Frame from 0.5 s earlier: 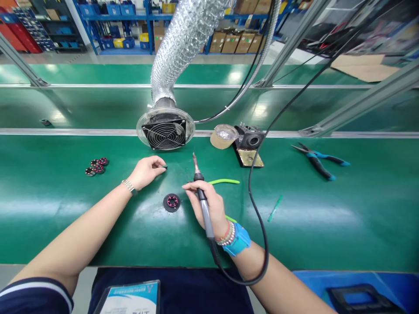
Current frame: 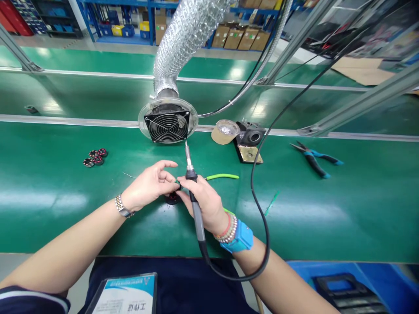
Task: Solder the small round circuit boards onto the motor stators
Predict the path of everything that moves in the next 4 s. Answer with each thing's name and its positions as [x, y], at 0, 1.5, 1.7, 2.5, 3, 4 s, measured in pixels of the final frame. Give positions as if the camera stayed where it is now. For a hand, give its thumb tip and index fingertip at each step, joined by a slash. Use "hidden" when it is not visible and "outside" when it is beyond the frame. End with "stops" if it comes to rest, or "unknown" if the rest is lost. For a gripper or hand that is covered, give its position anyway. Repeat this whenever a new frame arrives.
soldering iron: [194, 197] [183, 196] [186, 196] [231, 165] [217, 213] [211, 211]
small round green circuit board: [178, 184] [169, 193] [170, 193] [171, 194] [169, 192] [168, 192]
left hand: [180, 184]/[177, 167] [172, 191]/[169, 195] [172, 190]/[169, 194] [169, 189]/[167, 193] stops
right hand: [181, 193]/[178, 183] [177, 193]/[167, 186] [178, 193]/[170, 188] [219, 156]/[215, 151] [197, 205]/[187, 203] [193, 205]/[183, 203]

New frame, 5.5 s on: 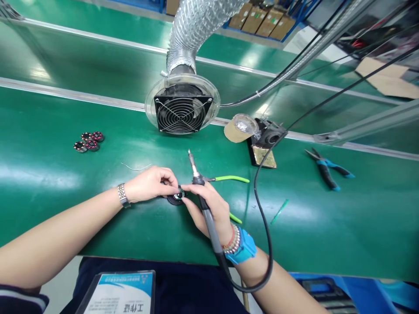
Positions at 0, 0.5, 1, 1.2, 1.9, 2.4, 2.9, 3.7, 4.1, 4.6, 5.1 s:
soldering iron: [204, 205] [200, 204] [198, 202] [201, 203] [201, 203] [227, 228] [226, 238] [226, 220] [199, 202] [200, 200] [199, 205]
left hand: [181, 191]/[177, 193] [178, 191]/[176, 192] [173, 192]/[172, 194] [173, 193]/[172, 194] [173, 192]/[172, 194] [173, 193]/[173, 194] [173, 193]/[174, 194] [173, 194]/[174, 195] [170, 192]/[171, 193] [179, 199]/[176, 201] [178, 198]/[174, 199]
right hand: [186, 199]/[184, 188] [186, 199]/[183, 187] [184, 200]/[182, 187] [184, 201]/[183, 187] [184, 201]/[182, 186] [204, 215]/[201, 199] [202, 221]/[191, 215] [207, 211]/[203, 196] [182, 200]/[180, 188] [183, 199]/[185, 184] [186, 200]/[180, 192]

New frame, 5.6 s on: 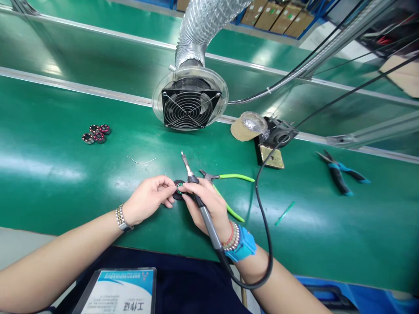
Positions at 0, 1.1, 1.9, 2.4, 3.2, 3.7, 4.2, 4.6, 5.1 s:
soldering iron: [200, 201] [231, 211] [231, 211] [213, 201] [206, 193] [221, 208] [225, 214] [219, 218] [217, 218]
small round green circuit board: [180, 188] [179, 187] [179, 187] [179, 188] [189, 187] [192, 196] [199, 193] [195, 194] [193, 197]
left hand: [178, 187]/[176, 192] [176, 188]/[173, 194] [176, 189]/[173, 194] [176, 188]/[174, 193] [176, 193]/[174, 181] [181, 189]/[180, 185] [182, 200]/[182, 187] [181, 197]/[181, 188] [179, 190]/[178, 188]
right hand: [188, 196]/[182, 186] [210, 204]/[202, 201] [211, 204]/[203, 200] [198, 197]/[196, 185] [183, 192]/[189, 178] [184, 201]/[191, 184] [195, 197]/[194, 191] [193, 199]/[189, 193] [191, 202]/[187, 197]

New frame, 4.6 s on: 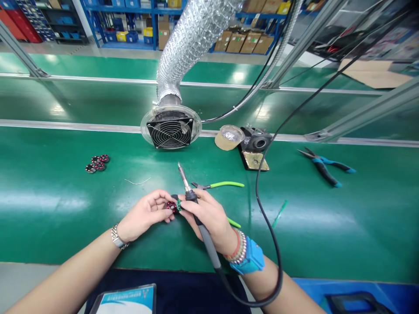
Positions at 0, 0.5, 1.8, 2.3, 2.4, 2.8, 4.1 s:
soldering iron: [199, 222] [197, 223] [188, 223] [188, 223] [199, 219] [224, 203] [271, 145]
small round green circuit board: [178, 205] [177, 208] [171, 211] [163, 207] [162, 206] [115, 128] [98, 116]
motor stator with red windings: [171, 207] [170, 210] [169, 211] [163, 208] [162, 207] [115, 130] [98, 119]
left hand: [174, 211]/[174, 202] [171, 204]/[171, 203] [177, 213]/[173, 203] [175, 211]/[170, 201] [167, 202]/[165, 193] [127, 135]/[123, 131] [135, 183]/[134, 184]
right hand: [185, 211]/[178, 205] [184, 215]/[177, 209] [177, 216]/[169, 210] [177, 219]/[169, 210] [182, 217]/[178, 205] [204, 201]/[205, 188] [328, 244]/[310, 223]

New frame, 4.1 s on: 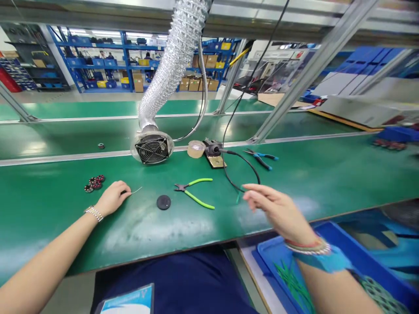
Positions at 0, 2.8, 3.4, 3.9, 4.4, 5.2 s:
panel of round green circuit boards: hidden outside outside [162, 182] [146, 177] [148, 180]
right hand: [250, 193]/[244, 187] outside [397, 270]/outside [160, 193]/[168, 159] [153, 169]/[163, 174] [156, 168]/[159, 177]

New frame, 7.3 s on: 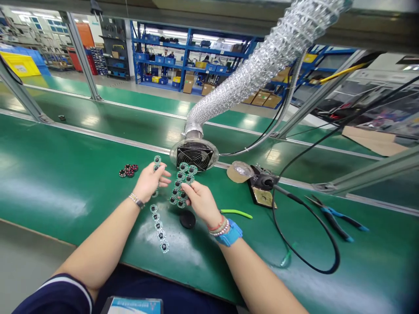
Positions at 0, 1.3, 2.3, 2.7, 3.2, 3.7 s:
panel of round green circuit boards: [183, 184] [179, 182] [183, 196] [188, 204] [189, 199] [186, 199]
strip of round green circuit boards: [156, 175] [149, 188] stops
left hand: [166, 167]/[168, 168] [181, 180]/[181, 186] [192, 196]/[190, 192] [196, 198]/[195, 200] [184, 177]/[201, 195] [191, 204]/[189, 201]
right hand: [182, 183]/[183, 194] [178, 187]/[183, 198] [199, 172]/[194, 181] [189, 184]/[189, 189] [196, 178]/[196, 182] [188, 178]/[191, 185]

